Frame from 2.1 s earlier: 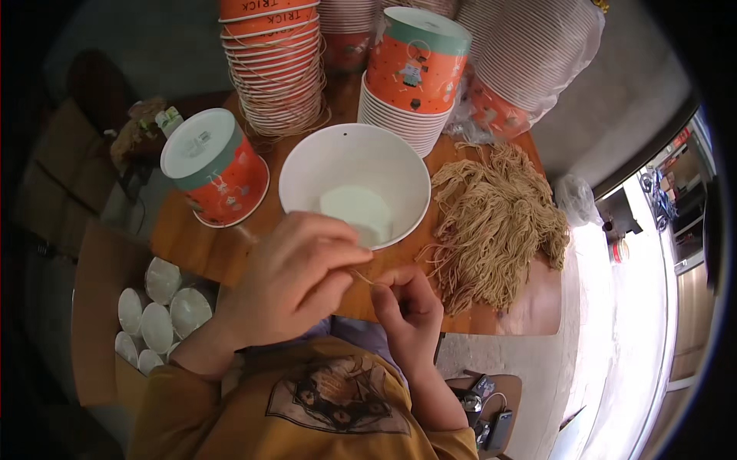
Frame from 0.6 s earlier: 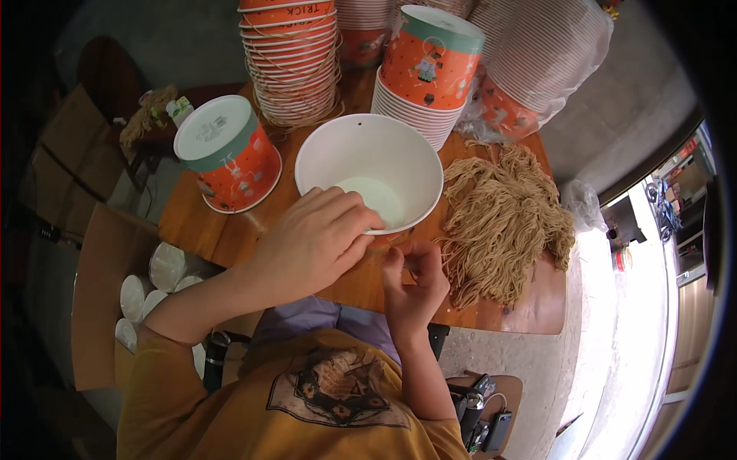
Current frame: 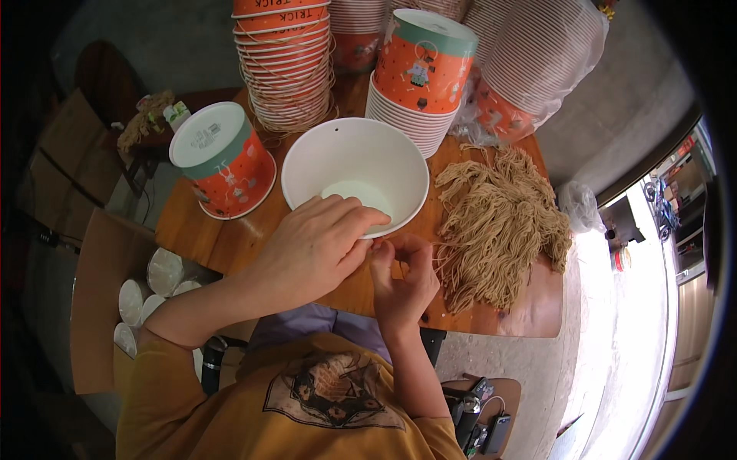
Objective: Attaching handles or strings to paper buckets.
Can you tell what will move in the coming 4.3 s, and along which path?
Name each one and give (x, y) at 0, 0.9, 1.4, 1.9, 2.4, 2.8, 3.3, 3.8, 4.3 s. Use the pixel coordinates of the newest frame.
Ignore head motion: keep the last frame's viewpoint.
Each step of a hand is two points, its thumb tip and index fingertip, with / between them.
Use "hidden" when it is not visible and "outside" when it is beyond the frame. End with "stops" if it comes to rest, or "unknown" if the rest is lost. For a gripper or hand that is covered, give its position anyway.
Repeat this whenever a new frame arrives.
orange Halloween paper bucket: (355, 177) (350, 154) (347, 160) (355, 163) (316, 151) (328, 151) stops
piece of tan twine: (386, 242) (400, 216) (403, 210) (415, 201) (384, 172) (392, 184) (381, 201) stops
left hand: (363, 240)/(381, 220) (392, 209)/(393, 195) (396, 218)/(400, 211) (410, 227)/(410, 232) (380, 193)/(382, 201) (386, 192)/(391, 199) (375, 204)/(386, 190) (373, 203)/(385, 182) (370, 198)/(371, 189)
right hand: (378, 242)/(395, 242) (401, 226)/(409, 219) (410, 212)/(415, 210) (448, 174)/(430, 171) (396, 184)/(395, 171) (384, 213)/(390, 205) (428, 198)/(418, 191) (390, 204)/(397, 198) (388, 206)/(396, 198)

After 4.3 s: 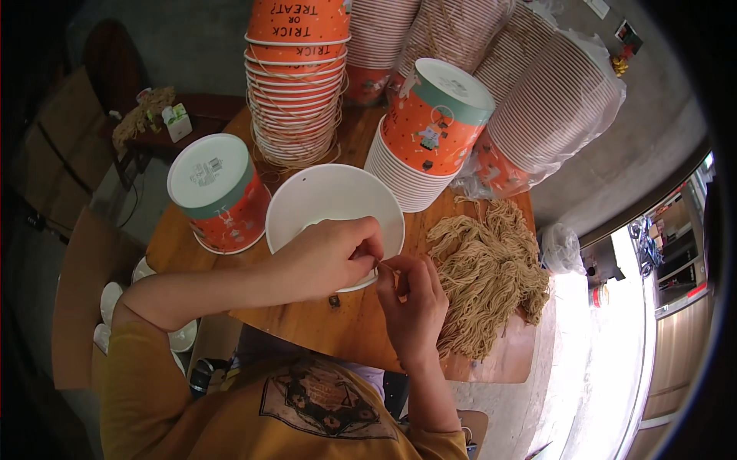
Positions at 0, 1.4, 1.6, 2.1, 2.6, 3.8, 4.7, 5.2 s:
orange Halloween paper bucket: (334, 210) (335, 217) (336, 216) (340, 215) (344, 215) (386, 256) (381, 255) (356, 234)
piece of tan twine: (378, 264) (382, 263) (389, 267) (392, 266) (388, 275) (370, 256) (366, 244) (399, 214)
left hand: (367, 262)/(369, 253) (381, 274)/(394, 236) (380, 272)/(393, 241) (379, 271)/(373, 262) (381, 272)/(375, 260) (346, 268)/(346, 261) (320, 296)/(336, 292) (312, 188)/(323, 181)
right hand: (382, 270)/(392, 265) (393, 274)/(397, 265) (395, 272)/(399, 269) (397, 277)/(401, 268) (394, 288)/(402, 282) (384, 248)/(394, 252) (391, 235)/(398, 235) (500, 247)/(486, 238)

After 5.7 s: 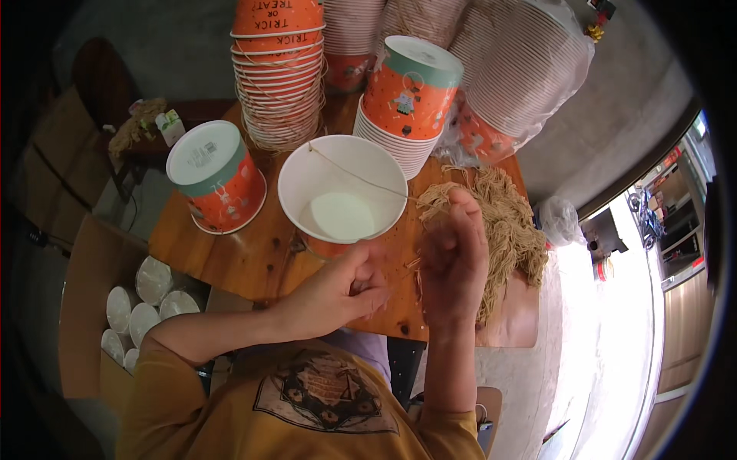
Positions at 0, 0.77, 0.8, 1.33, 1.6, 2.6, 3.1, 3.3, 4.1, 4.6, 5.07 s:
orange Halloween paper bucket: (342, 195) (342, 195) (342, 195) (342, 195) (342, 195) (346, 184) (342, 177) (348, 177) (350, 171) (351, 176) (353, 177)
piece of tan twine: (378, 186) (401, 195) (401, 193) (405, 193) (405, 192) (397, 187) (398, 183) (405, 184) (401, 194) (403, 210) (412, 219)
left hand: (386, 295)/(394, 262) (363, 273)/(356, 260) (362, 270)/(354, 257) (363, 265)/(376, 251) (361, 260)/(370, 253) (355, 231)/(366, 214) (365, 217)/(360, 217) (375, 208)/(371, 203) (393, 217)/(395, 221) (404, 228)/(400, 238) (410, 224)/(406, 234)
right hand: (461, 211)/(452, 193) (376, 280)/(380, 272) (380, 273)/(384, 269) (383, 261)/(376, 263) (378, 261)/(379, 263) (369, 239)/(383, 240) (375, 239)/(385, 237) (390, 225)/(397, 220) (406, 237)/(409, 219) (432, 215)/(425, 208) (407, 243)/(417, 241)

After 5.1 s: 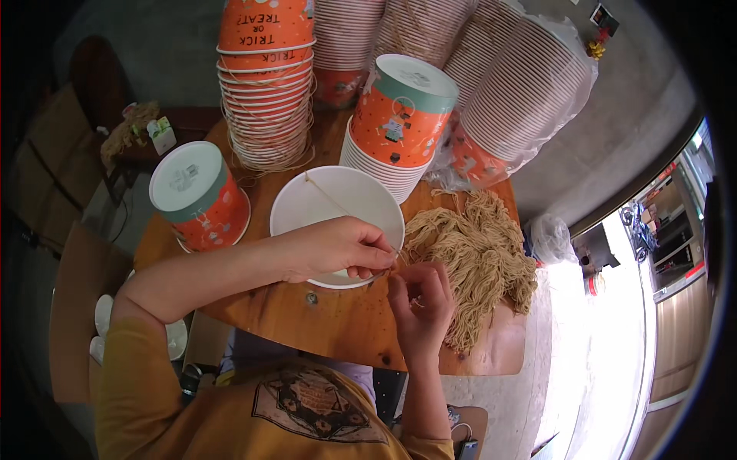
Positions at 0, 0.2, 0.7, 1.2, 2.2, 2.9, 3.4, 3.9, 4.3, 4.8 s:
left hand: (393, 260)/(389, 269) (391, 260)/(388, 268) (385, 262)/(391, 263) (375, 261)/(383, 256) (373, 262)/(374, 255) (373, 259)/(371, 255) (376, 266)/(382, 245) (376, 269)/(388, 242) stops
right hand: (390, 279)/(400, 277) (388, 277)/(399, 275) (376, 276)/(384, 273) (380, 279)/(382, 271) (386, 267)/(397, 268) (382, 270)/(392, 271) (392, 267)/(398, 268) (388, 268)/(395, 269) (389, 271)/(404, 263) (396, 273)/(404, 268)

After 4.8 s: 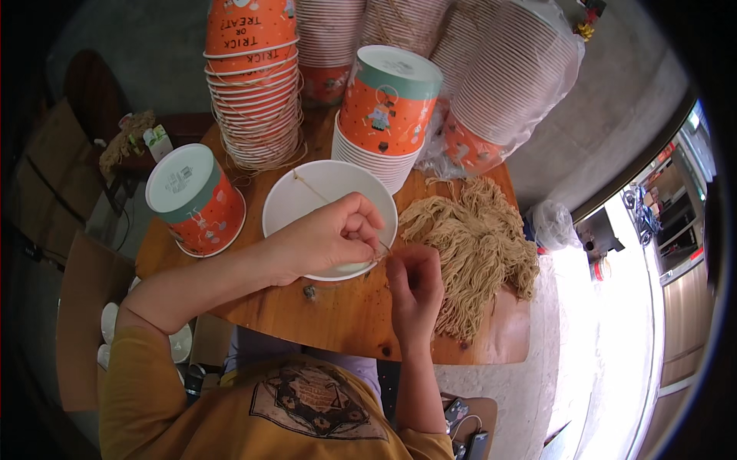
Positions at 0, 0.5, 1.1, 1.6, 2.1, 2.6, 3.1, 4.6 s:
orange Halloween paper bucket: (328, 202) (331, 202) (333, 202) (333, 202) (332, 207) (333, 207) (331, 208) (349, 234)
piece of tan twine: (385, 246) (385, 244) (386, 243) (385, 244) (386, 247) (388, 241) (385, 245) (354, 247)
left hand: (372, 257)/(379, 229) (372, 257)/(379, 230) (373, 261)/(384, 231) (376, 261)/(383, 234) (369, 262)/(372, 248) (366, 261)/(365, 253) (366, 258)/(360, 247) (320, 284)/(317, 275)
right hand: (390, 262)/(398, 256) (395, 262)/(397, 257) (384, 261)/(390, 255) (386, 265)/(392, 257) (389, 261)/(396, 258) (392, 266)/(400, 253) (386, 273)/(392, 271) (368, 240)/(378, 243)

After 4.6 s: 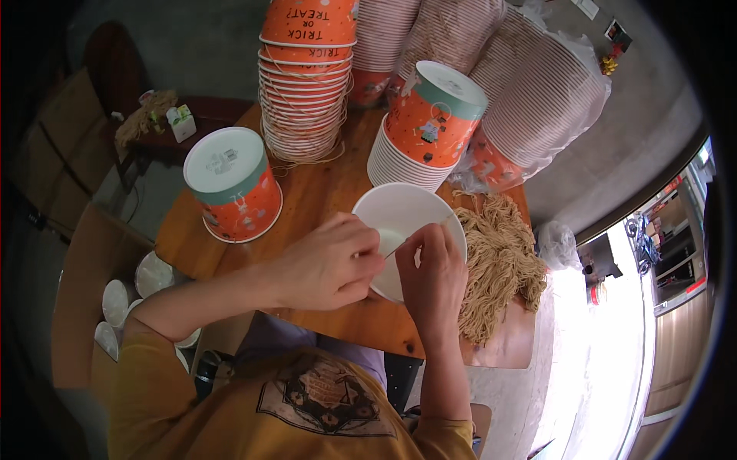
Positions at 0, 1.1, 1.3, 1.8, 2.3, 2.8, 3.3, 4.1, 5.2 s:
orange Halloween paper bucket: (405, 236) (218, 164) (222, 165) (265, 135) (266, 165) stops
orange Halloween paper bucket: (434, 115) (434, 115) (434, 115) (434, 115) (435, 116) (461, 69) (450, 161) (387, 210) (388, 217)
piece of tan twine: hidden hidden hidden hidden hidden hidden hidden (462, 260) (393, 304)
left hand: (364, 280)/(362, 272) (129, 139)/(141, 114) (158, 135)/(168, 106) (179, 109)/(184, 74) (298, 211)/(309, 177) (408, 172)/(410, 141) (431, 209)/(436, 195) (381, 268)/(403, 252) (367, 307)/(361, 302)
right hand: (409, 243)/(419, 246) (274, 170)/(277, 192) (285, 161)/(283, 181) (323, 155)/(314, 175) (448, 111)/(465, 94) (496, 71)/(513, 65) (481, 259)/(486, 249) (468, 262)/(468, 257) (415, 313)/(418, 296)

